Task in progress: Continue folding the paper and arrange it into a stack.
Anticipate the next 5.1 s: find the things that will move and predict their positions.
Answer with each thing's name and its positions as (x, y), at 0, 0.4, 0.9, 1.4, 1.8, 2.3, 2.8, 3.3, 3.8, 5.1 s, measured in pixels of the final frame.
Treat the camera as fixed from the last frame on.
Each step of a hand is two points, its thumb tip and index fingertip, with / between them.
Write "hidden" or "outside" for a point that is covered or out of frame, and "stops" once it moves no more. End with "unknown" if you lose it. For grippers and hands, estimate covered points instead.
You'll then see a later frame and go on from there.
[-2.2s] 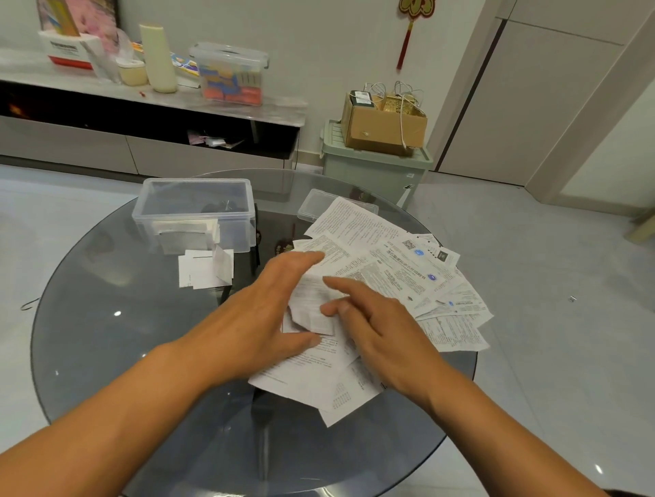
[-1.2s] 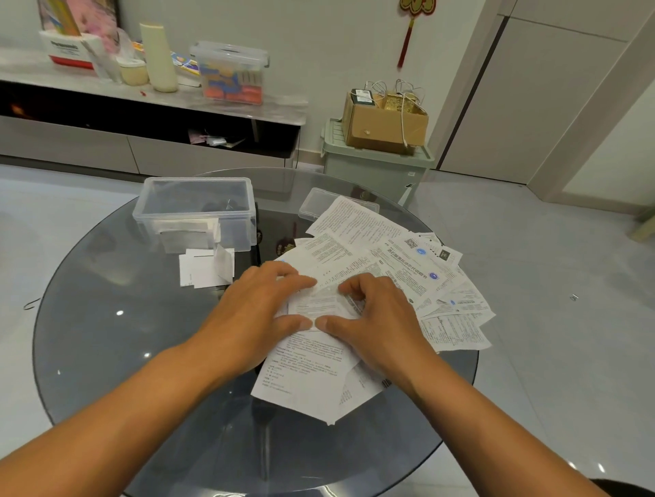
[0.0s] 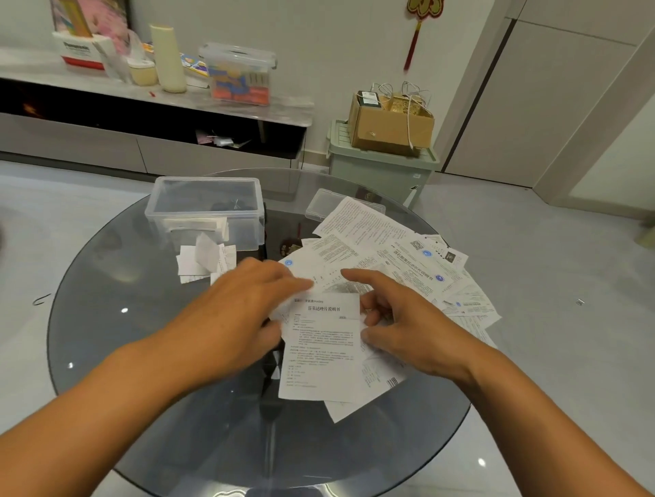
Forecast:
small folded paper leaflet: (221, 280) (221, 280) (221, 280) (221, 280) (221, 280) (221, 280) (238, 283) (257, 290) (254, 311) hidden
small printed leaflet with heading: (320, 346) (314, 352) (322, 317) (326, 291) (308, 303) (318, 317) (327, 311) (292, 299) (281, 304) (294, 316)
left hand: (285, 316)/(311, 274) (307, 343)/(318, 313) (317, 303)/(309, 288) (310, 288)/(313, 294) (302, 271)/(321, 286) (315, 288)/(322, 308) (247, 297)/(231, 275) (273, 299)/(271, 302) (274, 327)/(282, 272) (214, 271)/(188, 250)
right hand: (366, 329)/(341, 275) (333, 366)/(332, 338) (337, 331)/(358, 327) (342, 299)/(348, 271) (332, 323)/(310, 303) (328, 319)/(341, 319) (338, 300)/(333, 313) (304, 294)/(302, 298) (294, 307)/(300, 308) (298, 320)/(305, 323)

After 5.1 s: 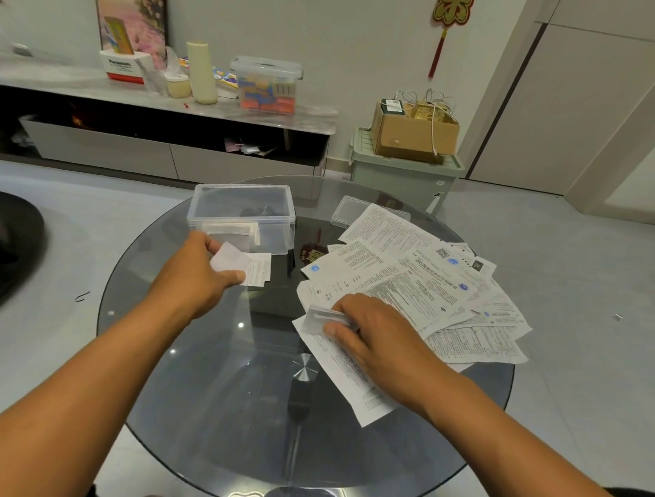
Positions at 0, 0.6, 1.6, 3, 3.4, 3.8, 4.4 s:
clear plastic box: (243, 218) (243, 218) (243, 218) (243, 218) (243, 218) (244, 218) (255, 276)
stack of folded white papers: (242, 264) (272, 269) (310, 299) (316, 301) (306, 297) (310, 295) (354, 261)
left hand: (245, 274)/(221, 253) (269, 276)/(257, 272) (324, 333)/(320, 247) (317, 315)/(326, 288) (300, 304)/(304, 273) (211, 237)/(225, 205) (255, 329)/(257, 273)
right hand: (326, 324)/(332, 327) (318, 318)/(327, 325) (305, 311)/(302, 258) (320, 316)/(313, 257) (317, 314)/(303, 275) (326, 297)/(308, 281) (357, 254)/(348, 241)

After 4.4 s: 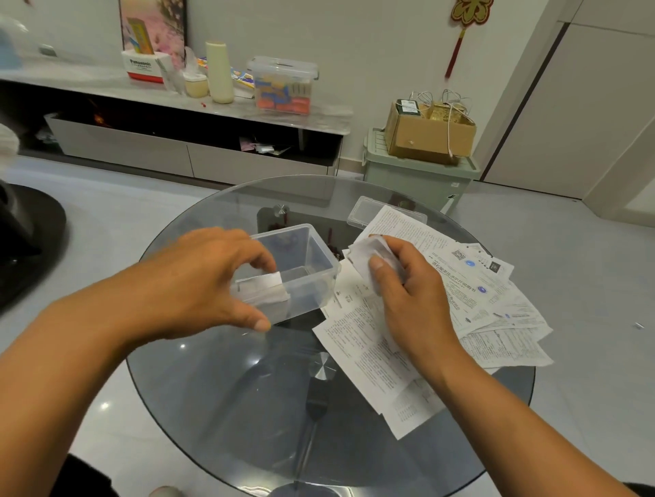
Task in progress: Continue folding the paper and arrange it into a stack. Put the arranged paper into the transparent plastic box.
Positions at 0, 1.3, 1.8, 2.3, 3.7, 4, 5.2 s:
clear plastic box: (278, 275) (257, 256) (248, 260) (230, 264) (238, 269) (235, 268) (218, 266)
stack of folded white papers: (375, 261) (367, 211) (265, 201) (245, 257) (218, 226) (221, 227) (213, 275)
left hand: (278, 327)/(279, 271) (286, 322)/(276, 268) (265, 300)/(259, 265) (229, 294)/(240, 275) (233, 298)/(238, 279) (226, 294)/(225, 284) (214, 308)/(227, 221)
right hand: (378, 255)/(369, 242) (370, 210)/(370, 197) (269, 200)/(280, 197) (251, 247)/(250, 255) (234, 232)/(229, 238) (240, 223)/(246, 224) (214, 261)/(206, 259)

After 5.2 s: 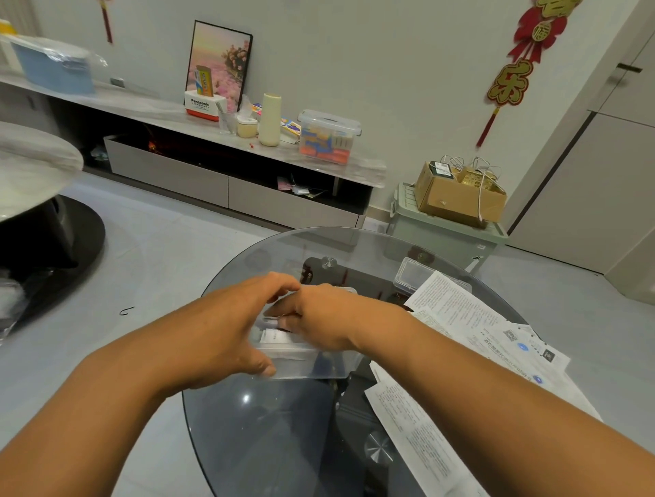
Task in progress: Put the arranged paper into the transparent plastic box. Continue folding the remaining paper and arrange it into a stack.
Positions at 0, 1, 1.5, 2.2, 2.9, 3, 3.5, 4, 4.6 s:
clear plastic box: (302, 334) (293, 323) (293, 321) (291, 297) (308, 300) stops
stack of folded white papers: (280, 334) hidden hidden (290, 311) (308, 298) stops
small leaflet with blank back: (451, 401) (451, 401) (451, 401) (451, 401) (462, 399) (465, 386) (444, 417) (452, 400) (444, 395)
left hand: (283, 372)/(308, 285) (286, 355)/(285, 311) (286, 358)/(280, 319) (288, 335)/(288, 302) (429, 391)/(439, 335) (444, 430)/(449, 359) (429, 431)/(432, 414) (439, 409)/(441, 334) (431, 419)/(438, 342)
right hand: (279, 317)/(267, 311) (291, 329)/(296, 338) (297, 327)/(305, 321) (347, 275)/(349, 282) (443, 428)/(438, 389) (455, 415)/(451, 411) (457, 435)/(438, 414) (442, 412)/(469, 357) (462, 389)/(456, 353)

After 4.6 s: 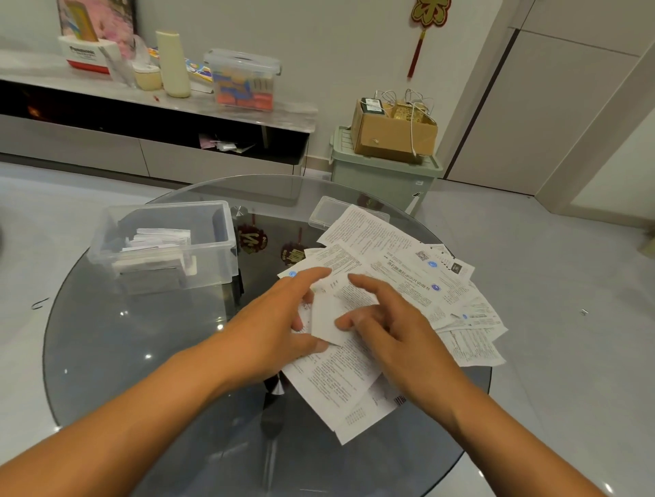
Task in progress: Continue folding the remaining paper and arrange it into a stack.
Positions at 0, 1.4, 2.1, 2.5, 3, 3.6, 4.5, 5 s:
small leaflet with blank back: (332, 318) (249, 290) (241, 294) (236, 298) stops
long printed leaflet with purple logo: (363, 299) (355, 328) (326, 360) (327, 334) (324, 319) (333, 313) (323, 323) (326, 321)
left hand: (331, 344)/(334, 269) (248, 324)/(240, 305) (247, 328)/(292, 282) (310, 415)/(343, 336) (310, 301)/(300, 284) (334, 353)/(320, 312) (318, 350)/(316, 267) (316, 343)/(305, 333)
right hand: (355, 310)/(348, 276) (358, 368)/(347, 362) (359, 384)/(346, 368) (353, 338)/(347, 332) (344, 316)/(352, 299) (358, 301)/(376, 293) (334, 336)/(354, 330) (340, 294)/(352, 321)

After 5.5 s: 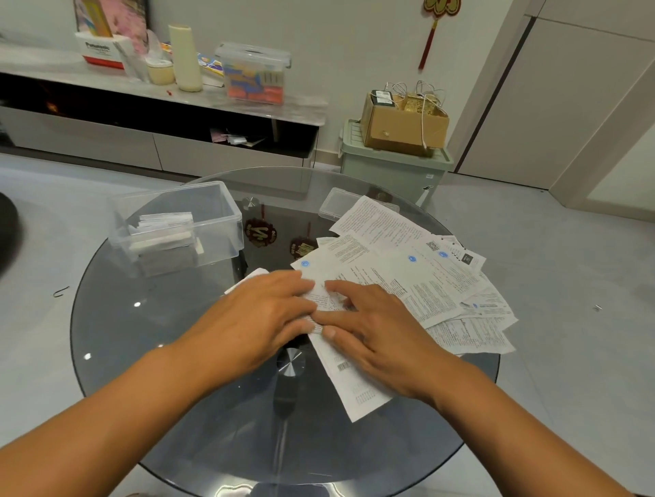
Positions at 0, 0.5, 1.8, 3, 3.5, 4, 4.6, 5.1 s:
small leaflet with blank back: (249, 278) (262, 289) (190, 277) (200, 278) stops
long printed leaflet with purple logo: (321, 300) (301, 305) (239, 294) (227, 295) stops
white printed paper slip: (355, 275) (355, 275) (327, 306) (355, 320) (353, 312) (335, 304) (331, 314) (332, 298)
left hand: (321, 321)/(320, 314) (274, 297)/(273, 280) (268, 302)/(266, 257) (337, 322)/(325, 324) (336, 323)/(344, 291) (338, 325)/(340, 268) (335, 302)/(331, 299) (325, 295)/(339, 273)
right hand: (326, 326)/(306, 310) (321, 331)/(309, 301) (328, 315)/(348, 282) (347, 332)/(351, 315) (367, 302)/(394, 259) (361, 301)/(358, 270) (341, 312)/(341, 311) (344, 302)/(341, 286)

